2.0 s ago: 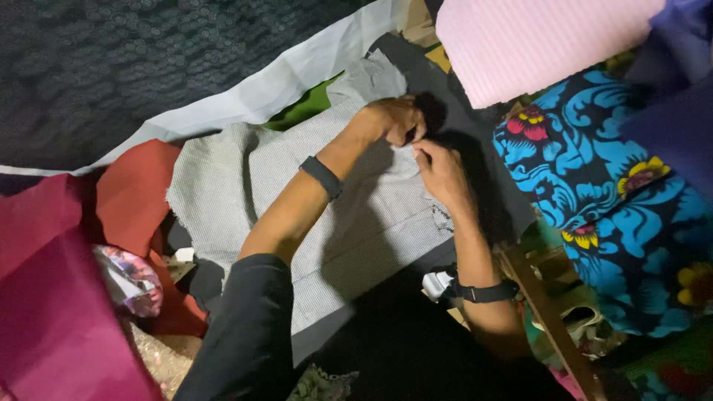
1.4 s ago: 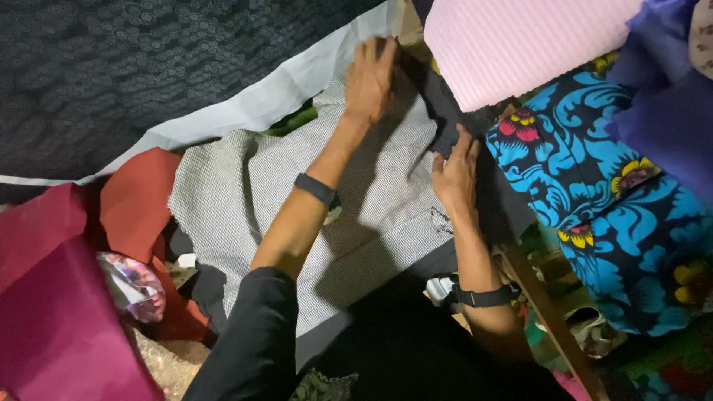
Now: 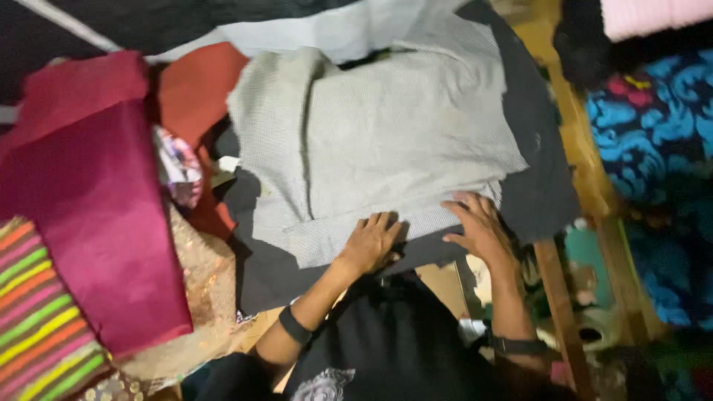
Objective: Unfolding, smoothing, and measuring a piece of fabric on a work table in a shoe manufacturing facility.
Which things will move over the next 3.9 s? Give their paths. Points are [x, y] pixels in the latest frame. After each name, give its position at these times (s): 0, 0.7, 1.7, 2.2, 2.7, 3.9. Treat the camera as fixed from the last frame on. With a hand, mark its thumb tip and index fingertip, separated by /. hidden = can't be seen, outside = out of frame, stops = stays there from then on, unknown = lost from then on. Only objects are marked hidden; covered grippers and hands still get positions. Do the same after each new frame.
grey striped fabric piece: [373, 139] [385, 169] [381, 166] [378, 146] stops
left hand: [397, 258]/[398, 222] [334, 269]/[337, 250] [297, 263]/[293, 259] [287, 220]/[277, 223] [267, 194]/[259, 197] [351, 257]/[340, 223]
right hand: [446, 240]/[444, 204] [478, 249]/[470, 239] [494, 210]/[498, 200] [468, 183]/[478, 166] [297, 207]/[288, 188] [434, 215]/[447, 186]

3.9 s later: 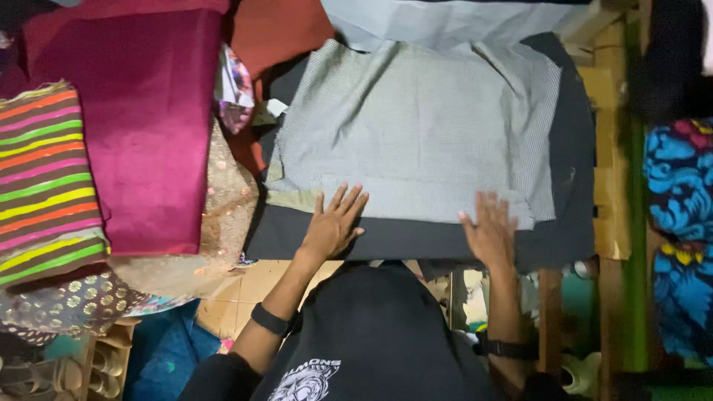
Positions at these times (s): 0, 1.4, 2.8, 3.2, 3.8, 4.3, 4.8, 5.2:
grey striped fabric piece: [418, 134] [424, 163] [416, 168] [402, 158] [398, 150] [399, 152] [408, 162] [422, 168]
left hand: [363, 232]/[364, 194] [338, 262]/[340, 238] [290, 200]/[267, 187] [281, 195]/[272, 191] [282, 204]/[264, 186] [281, 211]/[283, 196] [349, 243]/[350, 232] [442, 275]/[453, 250]
right hand: [454, 217]/[473, 195] [514, 245]/[502, 235] [318, 190]/[312, 180] [287, 170]/[277, 166] [301, 142]/[273, 128] [274, 141]/[246, 91] [393, 213]/[392, 194] [539, 238]/[551, 227]

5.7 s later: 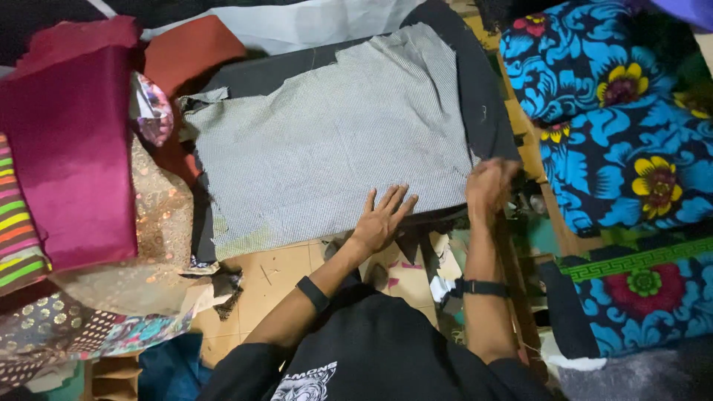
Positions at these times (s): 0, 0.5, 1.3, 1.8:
grey striped fabric piece: [336, 145] [353, 145] [319, 124] [315, 107]
left hand: [405, 230]/[415, 195] [350, 229]/[369, 201] [244, 209]/[251, 200] [237, 155]/[228, 156]
right hand: [482, 167]/[486, 166] [436, 196]/[450, 171] [408, 166]/[411, 156] [393, 123]/[404, 118]

